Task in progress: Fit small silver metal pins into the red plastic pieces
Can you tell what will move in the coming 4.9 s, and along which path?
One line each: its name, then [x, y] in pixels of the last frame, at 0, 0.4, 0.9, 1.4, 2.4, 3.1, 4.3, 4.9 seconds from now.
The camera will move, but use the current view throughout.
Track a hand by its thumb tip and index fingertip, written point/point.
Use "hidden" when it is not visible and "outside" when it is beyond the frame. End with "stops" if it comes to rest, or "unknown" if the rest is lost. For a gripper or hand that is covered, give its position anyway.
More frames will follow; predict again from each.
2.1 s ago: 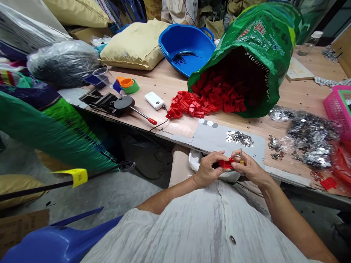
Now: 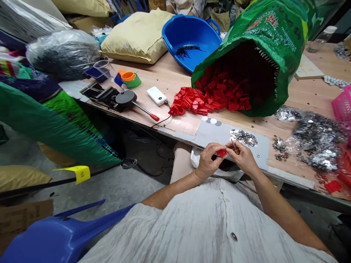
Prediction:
red plastic piece: [221, 153] [219, 149] [220, 146] [220, 146] [220, 147] [226, 155] [223, 156] [216, 163]
small yellow-handled screwdriver: [235, 148] [236, 149] [234, 147] [231, 154] [233, 151] hidden [240, 156] [245, 153]
left hand: [226, 155]/[227, 149] [225, 154]/[223, 146] [224, 152]/[224, 142] [222, 150]/[228, 144] [223, 153]/[225, 146] [224, 150]/[221, 154] [222, 153]/[218, 157] [221, 164]/[216, 165]
right hand: [226, 149]/[226, 148] [227, 149]/[226, 147] [233, 149]/[227, 144] [232, 154]/[228, 152] [233, 152]/[229, 149] [234, 155]/[227, 151] [241, 149]/[229, 149] [237, 154]/[235, 149]

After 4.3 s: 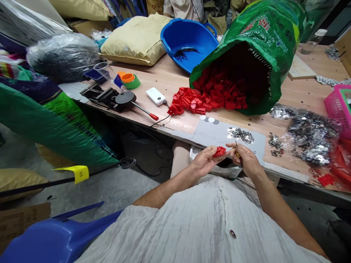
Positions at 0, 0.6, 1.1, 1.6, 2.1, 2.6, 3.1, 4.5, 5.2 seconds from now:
red plastic piece: [220, 152] [214, 160] [216, 160] hidden hidden hidden hidden hidden hidden
red plastic piece: hidden hidden hidden hidden hidden hidden [184, 116] [213, 141] [219, 146]
small yellow-handled screwdriver: [237, 151] [241, 149] [244, 147] hidden hidden hidden hidden hidden hidden
left hand: [219, 148]/[215, 153] [219, 160]/[214, 162] [218, 163]/[217, 163] [207, 156]/[208, 156] [204, 148]/[205, 149] [177, 115]/[170, 104] [185, 119]/[185, 112] [218, 145]/[214, 136] [222, 152]/[216, 141]
right hand: [237, 144]/[226, 145] [233, 150]/[232, 145] [237, 147]/[237, 151] [234, 172]/[228, 165] [234, 171]/[232, 170] [232, 170]/[231, 169] [231, 171]/[231, 171] [279, 156]/[278, 156] [282, 158]/[280, 159]

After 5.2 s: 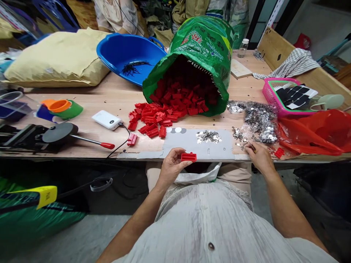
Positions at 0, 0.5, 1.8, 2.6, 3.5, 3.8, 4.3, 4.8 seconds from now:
red plastic piece: [189, 157] [191, 158] [195, 161] [197, 163] [201, 167] [200, 169] [185, 158] [181, 158]
left hand: [192, 162]/[185, 153] [194, 163]/[187, 155] [200, 164]/[198, 158] [202, 167]/[199, 160] [203, 170]/[205, 163] [204, 174]/[202, 165] [188, 162]/[185, 153] [185, 161]/[182, 151]
right hand: [247, 148]/[246, 148] [243, 150]/[242, 148] [207, 160]/[203, 160] [209, 157]/[209, 155] [205, 165]/[209, 161] [206, 167]/[208, 162] [200, 145]/[200, 144] [198, 136]/[198, 137]

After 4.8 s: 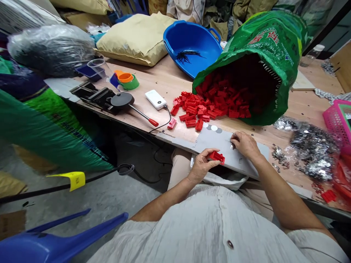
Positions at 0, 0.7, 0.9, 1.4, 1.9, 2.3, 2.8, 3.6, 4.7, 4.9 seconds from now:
red plastic piece: [217, 157] [223, 156] [228, 158] [228, 157] [224, 155] [225, 155] [224, 155] [225, 155] [230, 162] [230, 164]
small yellow-handled screwdriver: hidden [243, 155] [242, 158] [246, 160] [237, 162] [235, 163] [233, 161] [234, 162] hidden hidden
left hand: [221, 162]/[218, 151] [227, 162]/[225, 149] [231, 165]/[231, 151] [229, 160]/[228, 149] [227, 162]/[231, 152] [226, 161]/[232, 154] [225, 160]/[231, 154] [227, 161]/[231, 154] [229, 157]/[226, 161] [229, 157]/[229, 160]
right hand: [234, 140]/[233, 141] [234, 157]/[235, 156] [233, 161]/[235, 160] [238, 162]/[238, 162] [236, 163]/[232, 160] [235, 163]/[230, 161] [232, 161]/[228, 161] [234, 162]/[230, 162] [237, 169]/[230, 157] [238, 167]/[231, 159]

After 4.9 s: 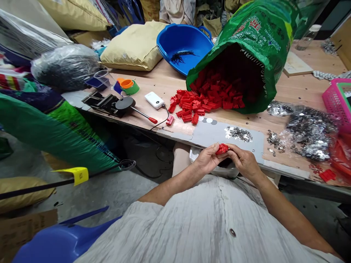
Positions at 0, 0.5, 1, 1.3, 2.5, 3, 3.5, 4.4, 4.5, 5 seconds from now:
red plastic piece: [222, 150] [216, 160] hidden hidden hidden hidden hidden hidden hidden hidden
red plastic piece: [195, 118] [195, 118] [195, 118] [195, 120] [208, 131] [216, 139] [219, 143] [218, 146] [219, 147] [221, 150]
small yellow-handled screwdriver: hidden hidden hidden hidden hidden hidden [244, 147] [231, 146] [231, 147] [237, 144]
left hand: [220, 144]/[221, 147] [220, 160]/[216, 161] [216, 157]/[217, 155] [200, 126]/[197, 118] [210, 135]/[203, 126] [223, 145]/[214, 134] [224, 148]/[217, 139] [222, 148]/[221, 143] [221, 149]/[221, 143] [226, 154]/[224, 148]
right hand: [229, 152]/[223, 146] [255, 151]/[252, 149] [275, 155]/[276, 155] [278, 155]/[278, 154] unknown

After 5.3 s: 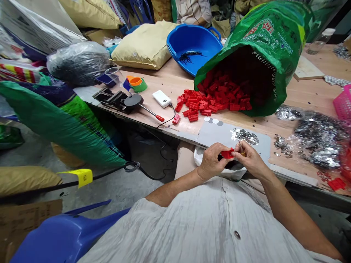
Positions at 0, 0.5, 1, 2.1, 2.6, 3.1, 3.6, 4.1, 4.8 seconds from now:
red plastic piece: [227, 154] [228, 157] [221, 149] [217, 150] [218, 149] [221, 144] [226, 144] [226, 146] [223, 143]
small yellow-handled screwdriver: [241, 150] [242, 154] hidden [244, 137] [243, 144] [245, 146] [245, 147] [244, 148] [232, 150]
left hand: [234, 157]/[231, 153] [234, 163]/[229, 155] [223, 155]/[217, 146] [221, 154]/[213, 146] [219, 151]/[219, 141] [224, 147]/[223, 135] [229, 148]/[231, 136] [229, 150]/[230, 139] [226, 150]/[230, 141]
right hand: [231, 152]/[237, 153] [235, 157]/[236, 155] [235, 142]/[234, 141] [237, 139]/[235, 138] [236, 146]/[234, 145] [235, 148]/[234, 147] [235, 152]/[231, 153] [239, 151]/[235, 142] [233, 151]/[229, 149]

